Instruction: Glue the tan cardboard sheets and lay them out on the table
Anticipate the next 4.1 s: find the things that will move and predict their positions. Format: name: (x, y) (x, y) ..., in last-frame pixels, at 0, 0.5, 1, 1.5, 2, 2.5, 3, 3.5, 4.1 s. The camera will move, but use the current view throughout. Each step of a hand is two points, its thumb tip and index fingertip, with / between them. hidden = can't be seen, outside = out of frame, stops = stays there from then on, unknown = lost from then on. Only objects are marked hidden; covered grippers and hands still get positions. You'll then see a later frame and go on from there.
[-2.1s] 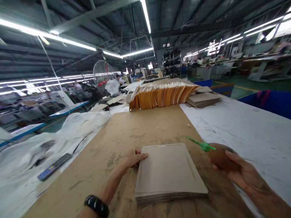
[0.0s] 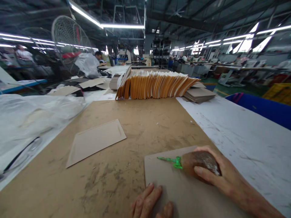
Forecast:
brown glue bottle with green nozzle: (199, 165) (244, 164) (238, 164) (197, 176) (201, 183) (208, 194) (208, 163) (271, 167) outside
right hand: (197, 165)/(195, 154) (238, 161)/(235, 155) (237, 161)/(223, 153) (196, 184)/(189, 165) (201, 194)/(191, 171) (211, 210)/(194, 181) (207, 170)/(198, 150) (274, 170)/(254, 154) outside/(272, 171)

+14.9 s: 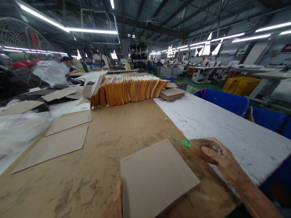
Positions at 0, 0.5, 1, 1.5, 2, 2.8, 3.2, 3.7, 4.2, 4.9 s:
brown glue bottle with green nozzle: (205, 149) (220, 156) (233, 163) (235, 164) (232, 161) (227, 156) (171, 171) (163, 168) (168, 184) (162, 165)
tan cardboard sheet: (155, 177) (155, 177) (161, 180) stops
right hand: (202, 146)/(200, 142) (218, 155)/(211, 148) (233, 167)/(224, 160) (233, 165)/(225, 159) unknown

